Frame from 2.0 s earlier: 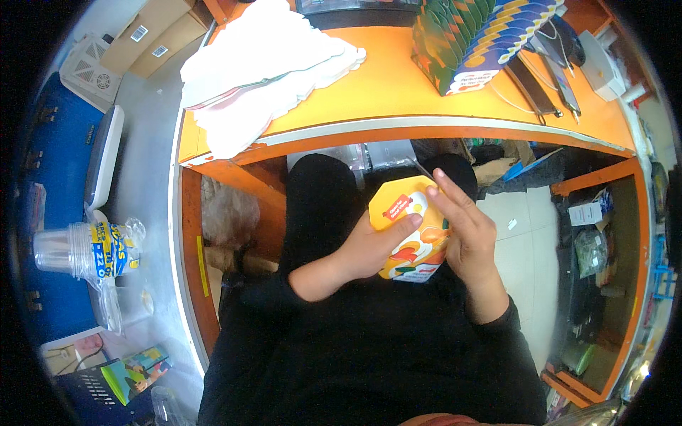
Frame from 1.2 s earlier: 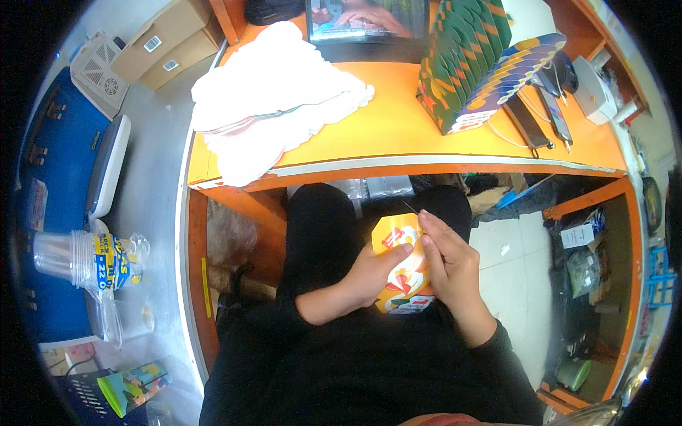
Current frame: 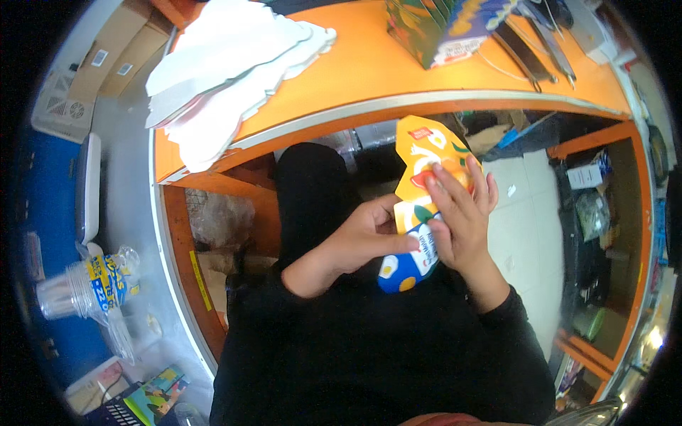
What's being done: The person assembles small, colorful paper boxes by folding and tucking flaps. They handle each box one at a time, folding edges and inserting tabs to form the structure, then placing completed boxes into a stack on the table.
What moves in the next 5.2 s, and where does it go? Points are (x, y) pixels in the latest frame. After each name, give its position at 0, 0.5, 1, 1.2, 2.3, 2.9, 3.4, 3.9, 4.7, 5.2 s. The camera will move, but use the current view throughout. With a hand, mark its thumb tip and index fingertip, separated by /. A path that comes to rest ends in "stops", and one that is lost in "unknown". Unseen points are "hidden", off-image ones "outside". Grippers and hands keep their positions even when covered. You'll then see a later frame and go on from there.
colorful printed paper box: (426, 202) (411, 220) (402, 188) (396, 188) (413, 229) (404, 227) (404, 204) (404, 215) (407, 239) (398, 238)
left hand: (416, 240)/(424, 207) (332, 176)/(427, 186) (398, 191)/(402, 179) (402, 202)/(405, 181) (409, 261)/(420, 244) (395, 201)/(409, 198) (403, 204)/(415, 194) (414, 236)/(415, 199) (413, 249)/(418, 226) (407, 239)/(411, 230)
right hand: (426, 219)/(428, 179) (447, 251)/(439, 243) (439, 209)/(453, 210) (427, 215)/(449, 214) (417, 232)/(420, 187) (440, 240)/(446, 235) (431, 225)/(447, 221) (418, 244)/(425, 189) (430, 220)/(421, 189) (414, 226)/(407, 198)

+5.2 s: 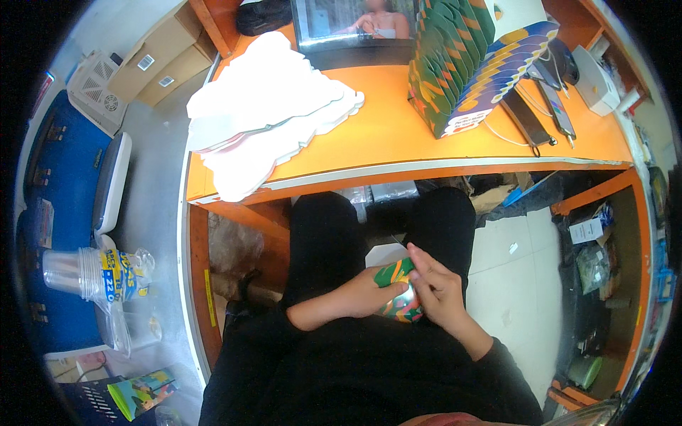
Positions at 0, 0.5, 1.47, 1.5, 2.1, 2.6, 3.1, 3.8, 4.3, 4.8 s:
colorful printed paper box: (399, 285) (398, 285) (405, 292) (406, 289) (439, 221) (417, 260) (600, 214) (510, 7) (495, 20) (500, 10)
left hand: (407, 286)/(410, 279) (406, 288)/(411, 282) (418, 291)/(424, 278) (420, 285)/(424, 276) (389, 328)/(353, 164) (363, 276)/(412, 200) (442, 137)/(421, 44) (488, 90)/(420, 1) (496, 98)/(431, 6) (448, 106)/(391, 34)
right hand: (414, 275)/(410, 250) (411, 276)/(407, 252) (425, 291)/(417, 261) (423, 287)/(418, 256) (441, 288)/(460, 208) (523, 249)/(496, 189) (546, 314)/(513, 263) (502, 10)/outside (516, 51)/(505, 42) outside

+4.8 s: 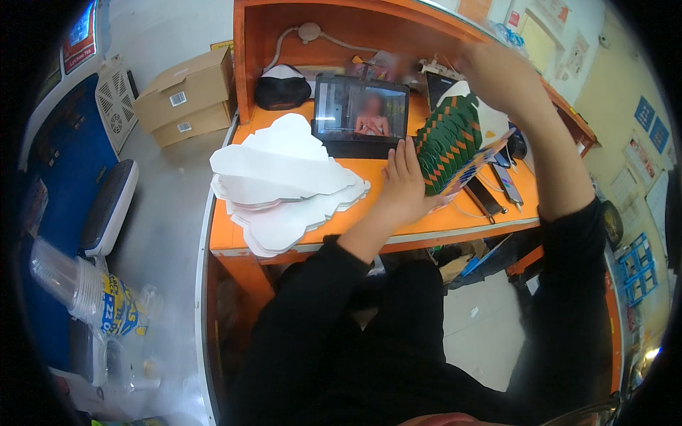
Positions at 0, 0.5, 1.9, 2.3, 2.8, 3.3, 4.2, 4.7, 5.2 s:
colorful printed paper box: (282, 164) (294, 167) (422, 309) (410, 335) (395, 310) (395, 320) (403, 320) (427, 299) (417, 296)
left hand: (439, 197)/(408, 141) (397, 299)/(403, 285) (400, 322)/(406, 310) (401, 300)/(398, 304) (401, 303)/(399, 284) (400, 302)/(398, 295) (410, 309)/(409, 299) (417, 326)/(416, 308) (404, 345)/(421, 331)
right hand: (461, 71)/(463, 66) (303, 207)/(294, 183) (410, 309)/(416, 274) (411, 310)/(405, 297) (421, 290)/(413, 275) (412, 290)/(411, 274) (419, 298)/(411, 290) (459, 277)/(478, 250) (425, 335)/(418, 314)

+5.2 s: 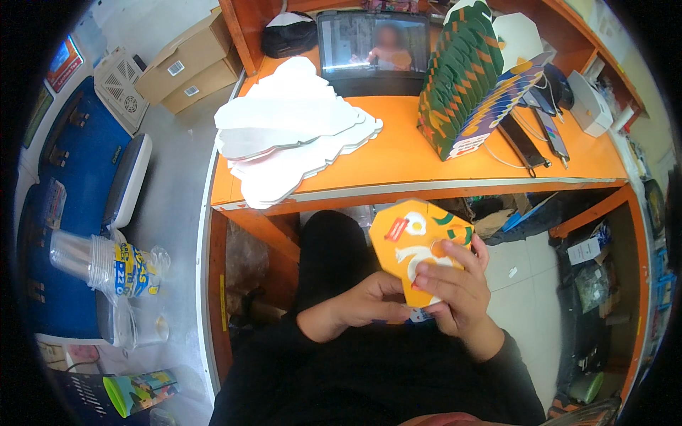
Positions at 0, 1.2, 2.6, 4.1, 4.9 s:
colorful printed paper box: (421, 256) (394, 257) (404, 296) (398, 276) (396, 285)
left hand: (400, 314)/(426, 296) (412, 282)/(417, 251) (410, 324)/(423, 315) (399, 266)/(407, 256) (400, 279)/(410, 275)
right hand: (423, 307)/(418, 280) (430, 291)/(446, 260) (432, 308)/(416, 302) (420, 299)/(420, 263) (433, 283)/(420, 255)

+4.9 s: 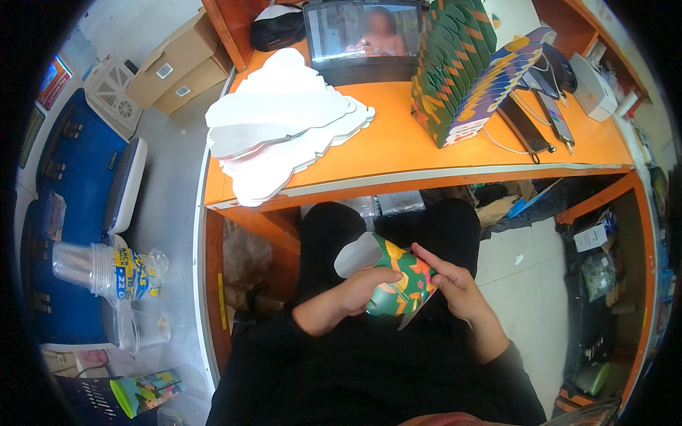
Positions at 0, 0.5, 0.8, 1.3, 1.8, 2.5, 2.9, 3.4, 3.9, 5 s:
colorful printed paper box: (394, 279) (396, 270) (396, 273) (399, 280) (398, 280) (393, 263) (407, 289) (408, 295) (402, 300) (406, 292)
left hand: (398, 272)/(410, 268) (389, 260)/(409, 245) (393, 273)/(411, 257) (394, 276)/(410, 261) (389, 282)/(411, 266) (405, 267)/(412, 251) (405, 303)/(417, 287) (381, 287)/(415, 286) (405, 300)/(407, 290) (411, 290)/(413, 275)
right hand: (432, 277)/(419, 247) (438, 266)/(436, 259) (432, 272)/(434, 267) (448, 260)/(425, 257) (448, 270)/(424, 262) (417, 280)/(421, 252) (416, 274)/(414, 240) (433, 275)/(418, 265) (426, 285)/(416, 266) (427, 279)/(416, 258)

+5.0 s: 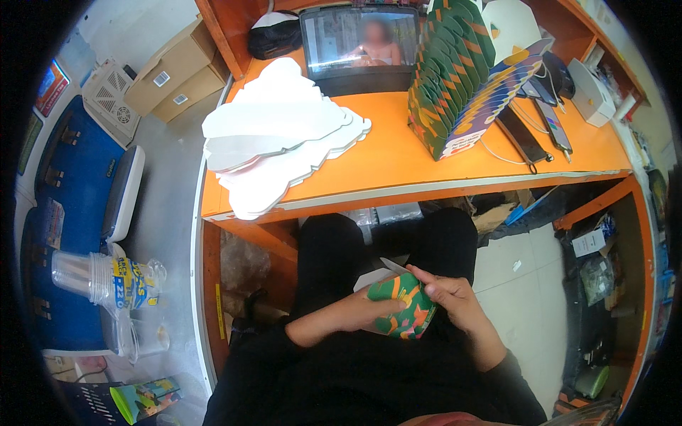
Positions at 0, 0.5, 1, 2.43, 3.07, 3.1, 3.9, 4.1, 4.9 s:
colorful printed paper box: (402, 304) (400, 297) (402, 301) (402, 304) (397, 301) (395, 297) (411, 258) (418, 239) (413, 249)
left hand: (407, 302)/(409, 286) (407, 292)/(409, 283) (410, 296)/(412, 281) (408, 296)/(415, 289) (406, 295)/(410, 292) (406, 289)/(408, 289) (400, 319)/(356, 210) (412, 295)/(363, 198) (342, 267)/(408, 218)
right hand: (423, 291)/(412, 270) (416, 283)/(407, 266) (423, 293)/(411, 270) (423, 297)/(415, 268) (409, 303)/(411, 263) (407, 304)/(412, 259) (399, 332)/(446, 220) (420, 296)/(430, 223) (533, 251)/(516, 246)

